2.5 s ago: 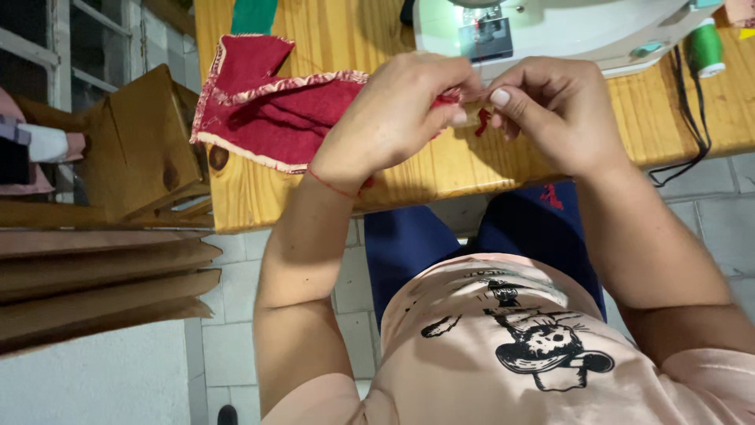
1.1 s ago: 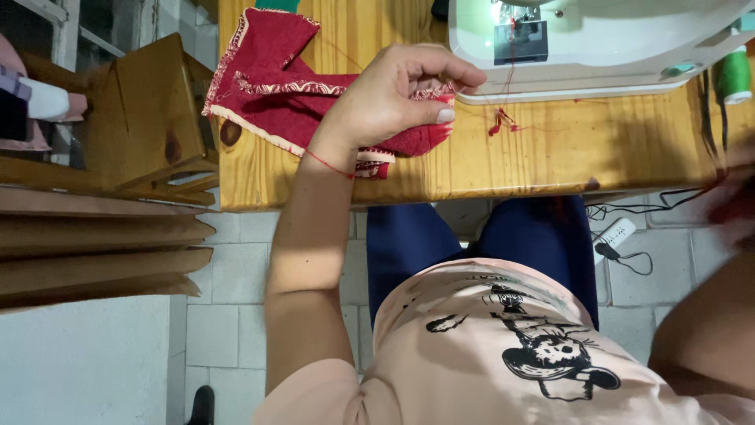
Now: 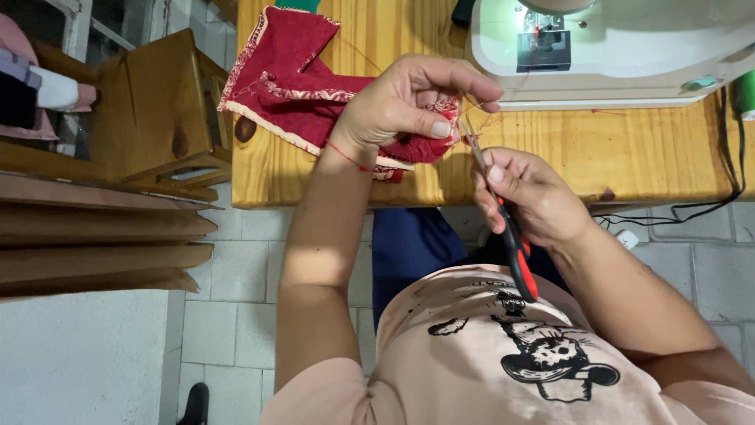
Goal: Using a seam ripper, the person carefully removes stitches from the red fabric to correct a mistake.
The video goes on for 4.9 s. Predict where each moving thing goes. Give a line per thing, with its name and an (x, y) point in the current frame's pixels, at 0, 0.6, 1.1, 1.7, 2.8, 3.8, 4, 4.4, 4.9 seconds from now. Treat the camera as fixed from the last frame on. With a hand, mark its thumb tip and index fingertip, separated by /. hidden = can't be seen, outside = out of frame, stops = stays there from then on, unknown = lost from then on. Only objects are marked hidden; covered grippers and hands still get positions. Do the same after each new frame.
red fabric piece with patterned trim: (324, 100) (321, 104) (323, 96) (326, 101) (336, 110) (358, 127) (356, 126) (350, 127) (366, 142)
scissors with black and red handles: (500, 210) (486, 183) (530, 198) (504, 191) (489, 185) (525, 174) (519, 164) (515, 160) (510, 157)
left hand: (452, 134)/(495, 94) (453, 135)/(497, 89) (462, 117)/(450, 105) (463, 120)/(470, 139) (476, 50)/(483, 58) (468, 73)/(496, 45) (461, 75)/(490, 37) (450, 99)/(455, 104) (347, 81)/(355, 84)
right hand: (489, 173)/(485, 188) (483, 147)/(474, 167) (528, 162)/(532, 172) (483, 158)/(492, 171) (440, 165)/(449, 150) (476, 151)/(475, 115) (477, 131)/(482, 129) (479, 121)/(481, 129) (472, 116)/(455, 106)

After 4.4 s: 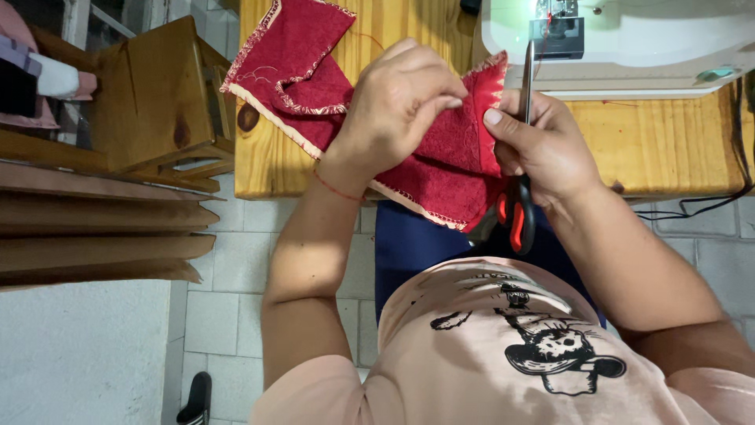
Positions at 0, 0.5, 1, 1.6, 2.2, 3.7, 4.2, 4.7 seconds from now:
red fabric piece with patterned trim: (354, 118) (372, 133) (368, 113) (373, 126) (374, 126) (367, 127) (392, 132) (392, 132)
scissors with black and red handles: (521, 153) (516, 150) (601, 105) (611, 82) (618, 166) (586, 142) (593, 149) (618, 136)
left hand: (457, 90)/(462, 95) (353, 71)/(362, 73) (488, 72)/(492, 77) (497, 89)/(495, 97) (484, 101)/(487, 109) (467, 104)/(473, 105) (333, 89)/(333, 88) (464, 131)/(467, 126)
right hand: (486, 114)/(487, 121) (479, 108)/(461, 98) (529, 87)/(553, 75) (557, 78)/(615, 37) (542, 134)/(536, 113) (520, 112)/(540, 104) (546, 133)/(553, 129) (594, 134)/(609, 80)

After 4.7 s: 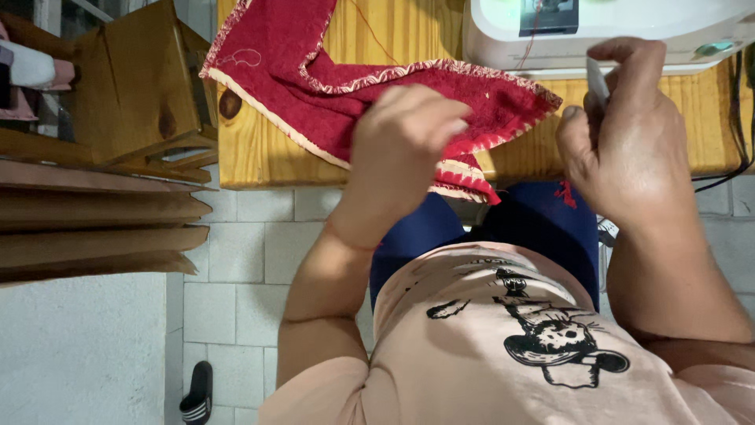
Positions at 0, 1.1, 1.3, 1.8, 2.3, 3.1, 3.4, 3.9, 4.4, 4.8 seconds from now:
red fabric piece with patterned trim: (348, 106) (378, 102) (377, 99) (378, 101) (376, 98) (412, 100) (412, 100) (372, 96) stops
scissors with black and red handles: (611, 118) (614, 151) (613, 152) (575, 161) (604, 126) (630, 112) (592, 112) (580, 107) (621, 111) (594, 101)
left hand: (453, 116)/(456, 111) (489, 60)/(491, 59) (476, 59)/(470, 68) (485, 66)/(480, 79) (486, 82)/(485, 88) (398, 37)/(400, 32) (391, 50)/(384, 9) (493, 34)/(494, 30) (469, 30)/(468, 31) (479, 39)/(478, 43)
right hand: (587, 117)/(602, 59) (579, 141)/(598, 57) (552, 142)/(577, 60) (544, 135)/(530, 89) (530, 95)/(542, 101) (568, 70)/(577, 70) (536, 89)/(547, 71) (539, 91)/(552, 40) (550, 85)/(547, 71) (512, 74)/(527, 73)

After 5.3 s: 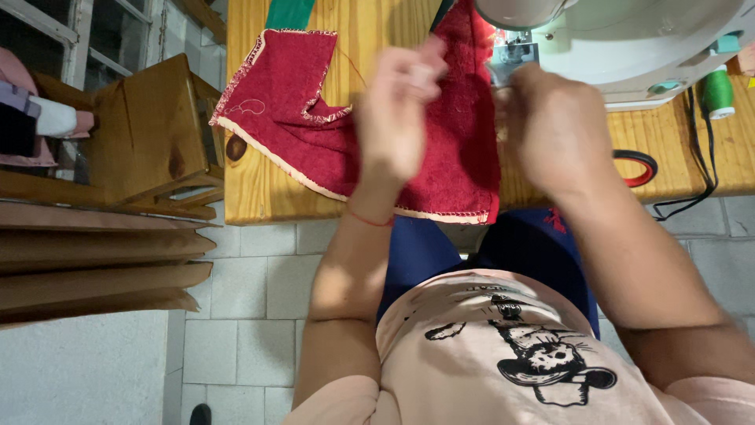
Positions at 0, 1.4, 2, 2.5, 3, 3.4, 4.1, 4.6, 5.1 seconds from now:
red fabric piece with patterned trim: (352, 136) (366, 136) (372, 134) (360, 140) (350, 138) (350, 138) (354, 138) (354, 138) (361, 141)
scissors with black and red handles: (572, 132) (552, 138) (597, 154) (617, 180) (565, 158) (551, 156) (555, 157) (599, 170) (568, 180)
left hand: (416, 74)/(415, 76) (486, 116)/(522, 85) (505, 113)/(510, 112) (447, 150)/(450, 139) (432, 148)/(408, 132) (438, 152)/(412, 138) (441, 152)/(420, 140) (448, 138)/(427, 126) (480, 146)/(464, 129)
right hand: (509, 95)/(520, 102) (507, 118)/(517, 130) (560, 128)/(592, 65) (538, 151)/(535, 108) (474, 143)/(486, 144) (453, 145)/(479, 146) (461, 145)/(479, 146) (509, 159)/(518, 163) (490, 172)/(505, 173)

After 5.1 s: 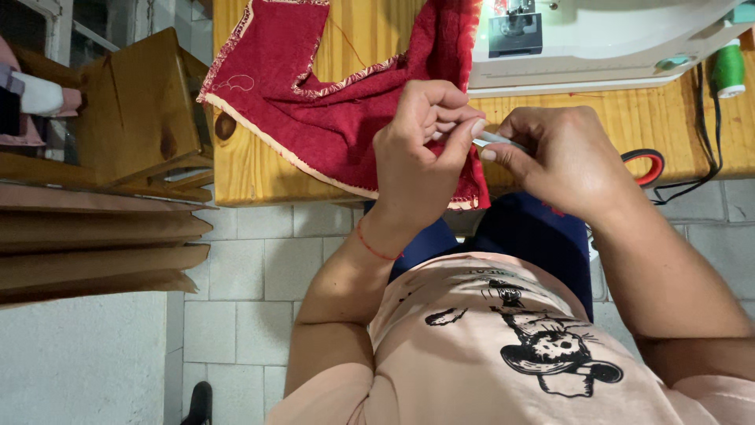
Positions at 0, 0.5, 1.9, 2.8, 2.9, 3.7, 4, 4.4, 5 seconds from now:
red fabric piece with patterned trim: (352, 116) (352, 116) (363, 111) (369, 108) stops
scissors with black and red handles: (569, 159) (566, 159) (551, 157) (574, 173) (594, 161) (617, 173) (585, 173) (584, 170) (615, 157)
left hand: (478, 121)/(461, 103) (478, 120)/(462, 105) (485, 152)/(480, 135) (492, 134)/(493, 131) (484, 128)/(489, 125) (491, 140)/(498, 130) (491, 152)/(498, 135) (490, 150)/(499, 134) (495, 158)/(499, 153)
right hand: (488, 150)/(503, 152) (491, 152)/(506, 158) (509, 91)/(529, 132) (508, 142)/(517, 135) (548, 116)/(555, 114) (533, 164)/(536, 162) (520, 157)/(522, 164) (520, 153)/(522, 163) (533, 153)/(542, 169)

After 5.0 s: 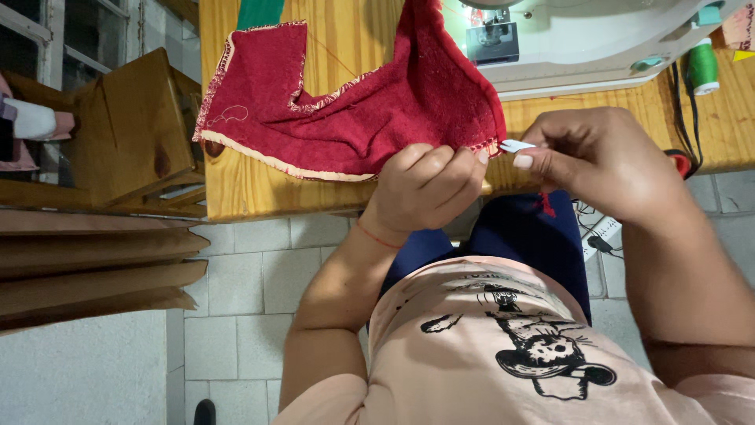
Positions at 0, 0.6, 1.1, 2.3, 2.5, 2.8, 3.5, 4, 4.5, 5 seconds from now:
scissors with black and red handles: (596, 159) (559, 173) (556, 176) (578, 144) (572, 148) (572, 128) (572, 107) (636, 116) (623, 145) (606, 138)
left hand: (479, 165)/(483, 160) (469, 162)/(472, 164) (470, 163)/(471, 163) (471, 150)/(474, 141) (469, 134)/(475, 121) (471, 133)/(470, 114) (479, 105)/(483, 99) (483, 108)/(493, 91) (481, 101)/(490, 96) (485, 110)/(494, 97)
right hand: (517, 158)/(527, 173) (498, 156)/(512, 168) (498, 153)/(511, 167) (511, 124)/(513, 132) (480, 173)/(490, 111) (494, 120)/(497, 111) (509, 79)/(516, 49) (549, 94)/(549, 88) (536, 116)/(543, 106) (522, 114)/(523, 102)

